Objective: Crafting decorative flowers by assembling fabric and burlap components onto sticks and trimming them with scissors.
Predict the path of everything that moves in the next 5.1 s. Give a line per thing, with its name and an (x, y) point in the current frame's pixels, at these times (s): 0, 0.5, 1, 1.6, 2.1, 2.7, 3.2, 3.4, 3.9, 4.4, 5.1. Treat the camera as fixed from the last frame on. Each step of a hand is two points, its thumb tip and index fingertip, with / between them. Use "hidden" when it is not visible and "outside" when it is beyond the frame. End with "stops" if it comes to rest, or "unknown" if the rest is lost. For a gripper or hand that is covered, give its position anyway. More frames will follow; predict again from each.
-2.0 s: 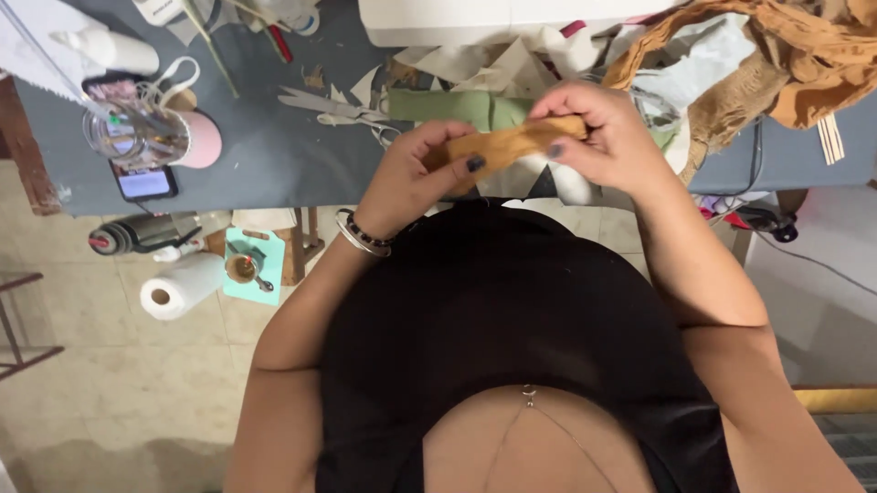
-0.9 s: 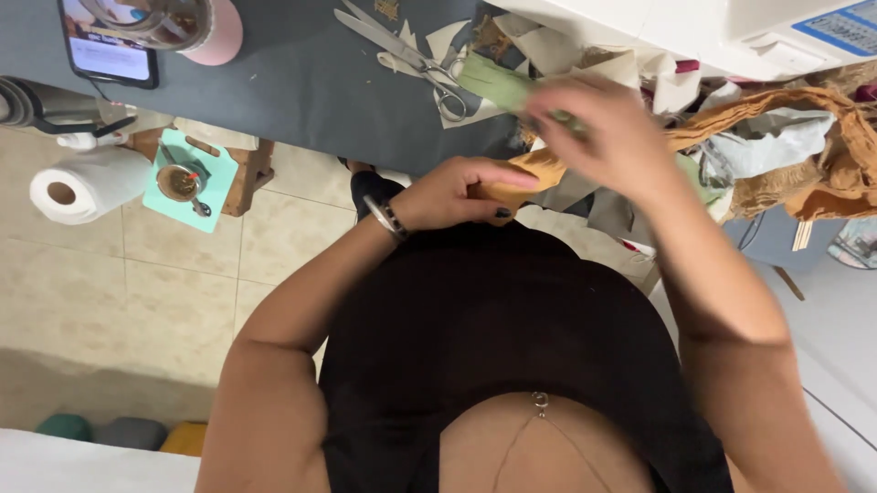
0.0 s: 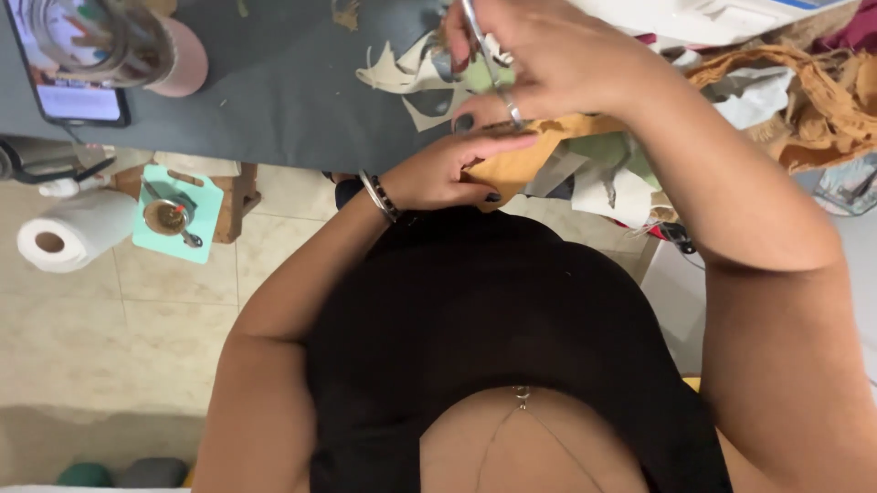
long orange fabric strip: (699, 77) (740, 85) (789, 88) (705, 89) (707, 86) (710, 78) (708, 78) (721, 83) (718, 83) (709, 88) (829, 154)
metal scissors: (485, 55) (620, 210) (615, 195) (587, 187) (567, 174) (567, 169) (593, 176) (596, 174) (575, 179) (567, 179) (537, 122)
left hand: (490, 193)/(537, 138) (523, 176)/(578, 118) (523, 188)/(555, 114) (541, 160)/(535, 145) (553, 143)/(549, 142) (543, 122)/(543, 129) (530, 129)/(523, 140) (553, 152)/(545, 155) (549, 133)/(537, 114) (544, 143)/(541, 136) (510, 140)/(510, 130)
right hand: (468, 120)/(471, 54) (632, 285)/(627, 253) (636, 257)/(600, 232) (589, 259)/(579, 226) (560, 237)/(572, 226) (560, 239)/(566, 219) (600, 244)/(569, 215) (600, 245)/(571, 213) (575, 243)/(572, 224) (561, 244)/(572, 223) (538, 177)/(550, 156)

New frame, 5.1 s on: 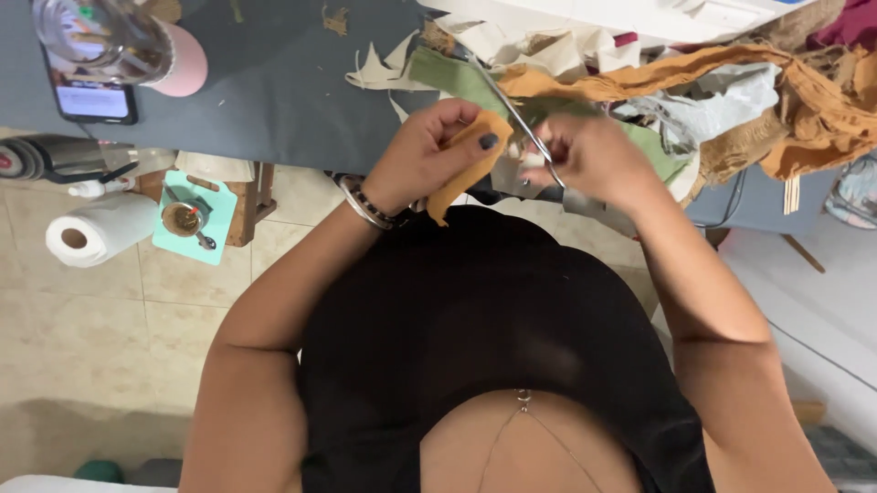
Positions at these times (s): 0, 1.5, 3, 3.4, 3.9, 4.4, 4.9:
metal scissors: (521, 123) (446, 91) (495, 99) (518, 128) (531, 153) (549, 149) (555, 134)
short orange fabric piece: (469, 162) (452, 110) outside outside outside outside outside
left hand: (488, 138)/(491, 129) (451, 86)/(458, 75) (377, 73)/outside (437, 28)/outside unknown
right hand: (525, 178)/(538, 158) (460, 147)/(464, 73) (513, 146)/(508, 131) (530, 171)/(486, 140) (494, 229)/(501, 168) (489, 237)/(522, 183) (497, 232)/(531, 194)

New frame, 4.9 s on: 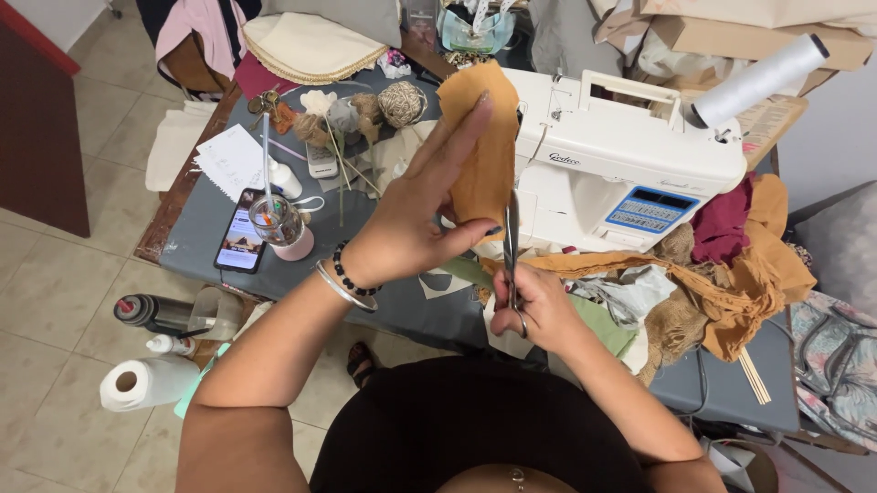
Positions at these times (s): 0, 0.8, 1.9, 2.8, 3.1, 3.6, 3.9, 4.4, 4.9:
metal scissors: (513, 253) (522, 244) (540, 232) (537, 235) (533, 233) (468, 283) (450, 274) hidden hidden
short orange fabric piece: (486, 151) (505, 171) (512, 213) (501, 221) (491, 221) (381, 252) (242, 263) (123, 229) (133, 221)
cream fabric flower with orange center on a stick: (318, 104) (318, 104) (318, 104) (318, 104) (318, 104) (318, 104) (307, 101) (289, 95) (306, 84)
left hand: (495, 223)/(484, 110) (508, 237)/(506, 137) (511, 275)/(527, 184) (491, 283)/(517, 201) (484, 283)/(506, 201) (372, 278)/(384, 258) (237, 284)/(232, 256) (117, 236)/(114, 218) (129, 223)/(128, 194)
right hand: (485, 320)/(507, 299) (490, 304)/(519, 291) (518, 312)/(525, 283) (510, 309)/(521, 281) (503, 296)/(519, 283) (487, 306)/(483, 289) (446, 283)/(450, 278) (338, 155)/(342, 151) (353, 151)/(356, 147)

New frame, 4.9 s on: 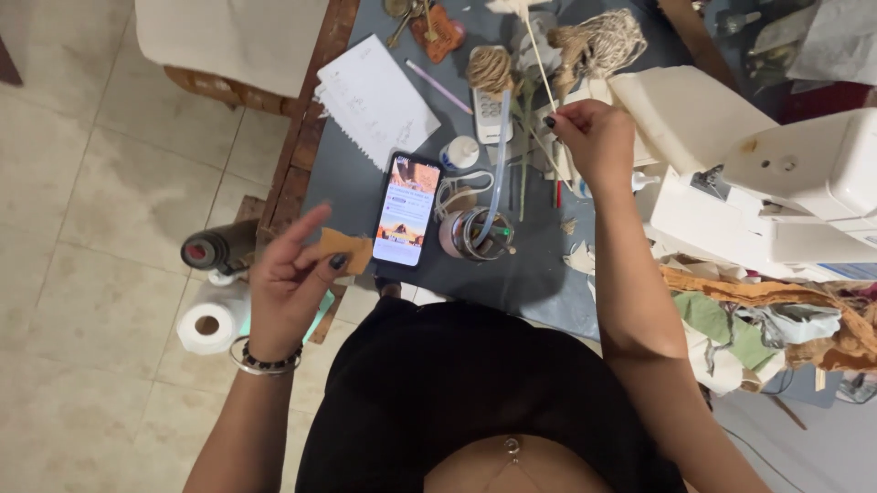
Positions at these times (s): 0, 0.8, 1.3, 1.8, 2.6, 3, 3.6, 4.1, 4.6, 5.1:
short orange fabric piece: (343, 252) (782, 290) (801, 339) (794, 335) (768, 313) (769, 307) (729, 290) (743, 289) (756, 291) (720, 314)
cream fabric flower with orange center on a stick: (521, 8) (849, 213) outside outside (832, 298) (856, 289) (844, 289) (860, 287) (873, 290) (867, 264)
left hand: (341, 258)/(321, 206) (803, 261)/(787, 271) (836, 320)/(808, 315) (805, 352)/(817, 302) (817, 323)/(806, 317) (804, 317)/(802, 302) (809, 316)/(803, 319) (791, 322)/(787, 297) (825, 321)/(814, 298) (761, 297)/(769, 272)
right hand: (555, 122)/(560, 117) (683, 291)/(696, 282) (739, 326)/(769, 300) (777, 303)/(799, 288) (733, 300)/(755, 290) (745, 298)/(761, 292) (737, 292)/(757, 287) (751, 289)/(768, 290) (760, 295)/(775, 293) (770, 291)/(787, 288)

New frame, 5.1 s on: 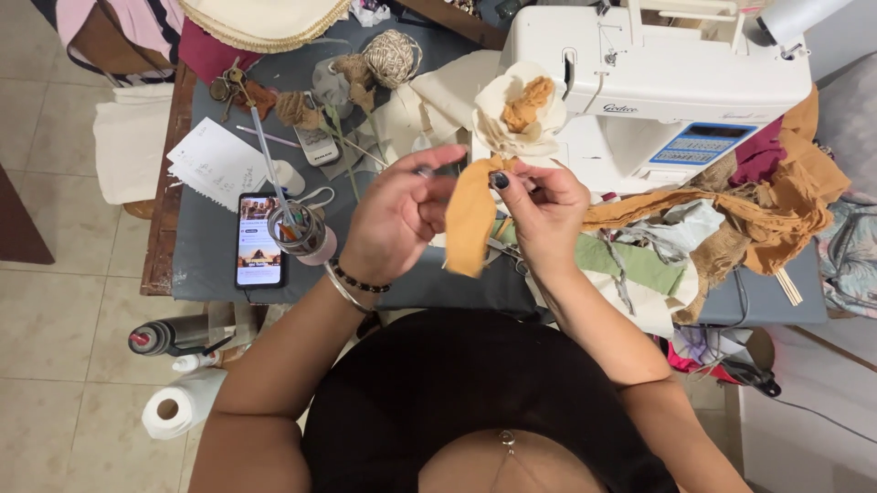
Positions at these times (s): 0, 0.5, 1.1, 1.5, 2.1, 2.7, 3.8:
short orange fabric piece: (470, 216) (465, 204) (465, 226) (464, 196) (458, 220) (496, 223) (485, 188)
cream fabric flower with orange center on a stick: (521, 114) (498, 126) (489, 136) (475, 112) (466, 119) stops
left hand: (430, 173)/(460, 156) (471, 176)/(471, 169) (474, 181)/(469, 179) (467, 164)/(469, 167) (460, 162)/(463, 164) (458, 165)/(462, 166) (449, 163)/(446, 157)
right hand: (498, 177)/(513, 170) (492, 180)/(502, 171) (493, 186)/(499, 178) (465, 207)/(475, 198) (466, 236)/(491, 195) (496, 221)/(518, 200) (482, 194)/(486, 176)

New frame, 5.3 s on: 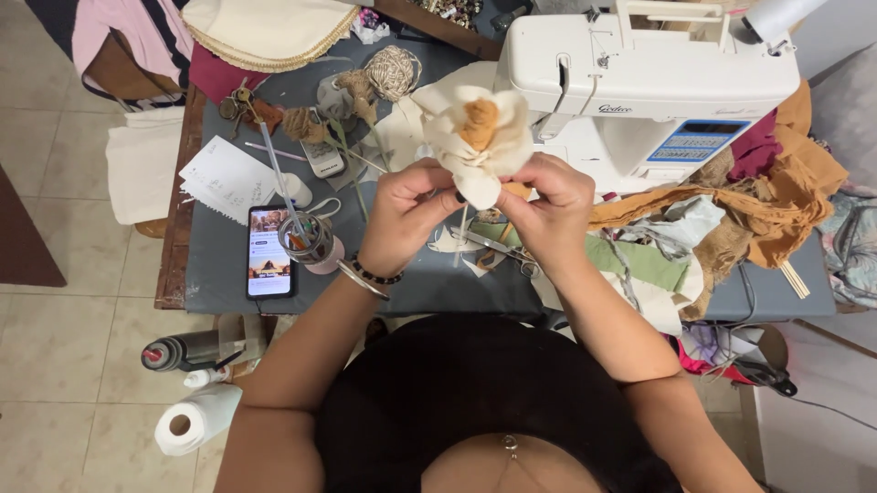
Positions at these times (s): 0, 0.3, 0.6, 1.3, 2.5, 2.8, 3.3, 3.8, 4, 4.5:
short orange fabric piece: (513, 189) (507, 176) (500, 162) (483, 129) (465, 117) (480, 111) (486, 124) (462, 106) (456, 108) (443, 115)
cream fabric flower with orange center on a stick: (477, 137) (474, 122) (481, 114) (513, 67) (500, 59) (499, 48) (504, 63) (463, 44) (459, 47) (440, 53)
left hand: (466, 196)/(468, 185) (463, 176)/(471, 165) (471, 166)/(475, 155) (472, 150)/(468, 133) (470, 121)/(477, 109) (480, 120)/(490, 115) (482, 128)/(484, 118) (459, 113)/(464, 103) (458, 113)/(463, 111) (451, 122)/(460, 119)
right hand: (479, 186)/(499, 181) (500, 163)/(504, 162) (495, 141)/(506, 142) (499, 142)/(515, 119) (483, 148)/(503, 135) (506, 121)/(507, 116) (498, 122)/(518, 105) (447, 168)/(442, 162) (443, 170)/(439, 162) (439, 174)/(431, 166)

